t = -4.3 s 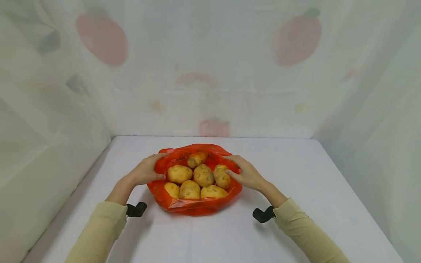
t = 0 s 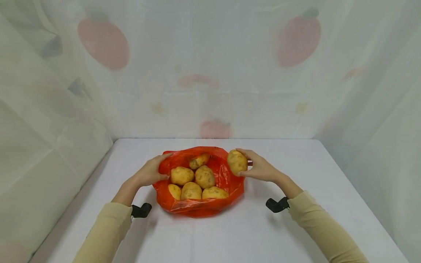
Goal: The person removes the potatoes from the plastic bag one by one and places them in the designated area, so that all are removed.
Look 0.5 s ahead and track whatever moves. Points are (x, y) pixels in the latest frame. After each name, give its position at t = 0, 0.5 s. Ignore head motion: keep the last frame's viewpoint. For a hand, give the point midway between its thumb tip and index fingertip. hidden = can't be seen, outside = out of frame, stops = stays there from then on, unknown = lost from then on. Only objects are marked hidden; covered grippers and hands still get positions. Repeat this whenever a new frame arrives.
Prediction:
speckled yellow potato: (237, 162) (245, 155)
right hand: (232, 162) (240, 155)

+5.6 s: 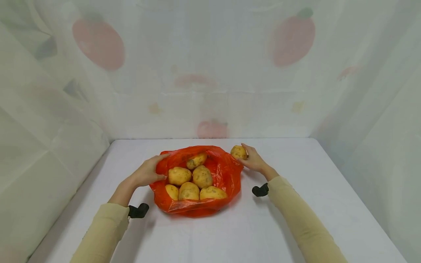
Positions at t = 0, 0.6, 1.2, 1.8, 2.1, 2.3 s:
right hand: (236, 152) (237, 152) (234, 154) (226, 159) (221, 163) (218, 167)

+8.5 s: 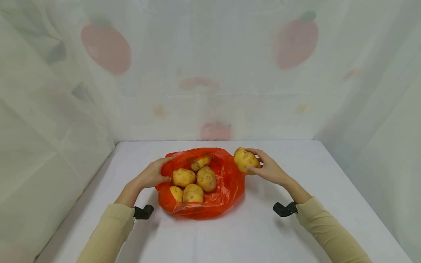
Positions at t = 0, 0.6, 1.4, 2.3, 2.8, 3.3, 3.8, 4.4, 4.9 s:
large oval yellow potato: (247, 161) (256, 158) (262, 158) stops
right hand: (242, 160) (251, 155) (257, 154) stops

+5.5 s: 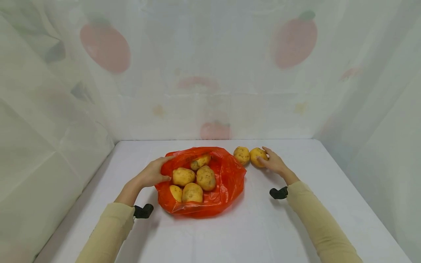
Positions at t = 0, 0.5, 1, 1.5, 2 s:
right hand: (256, 153) (260, 150) (252, 148) (240, 152) (224, 160)

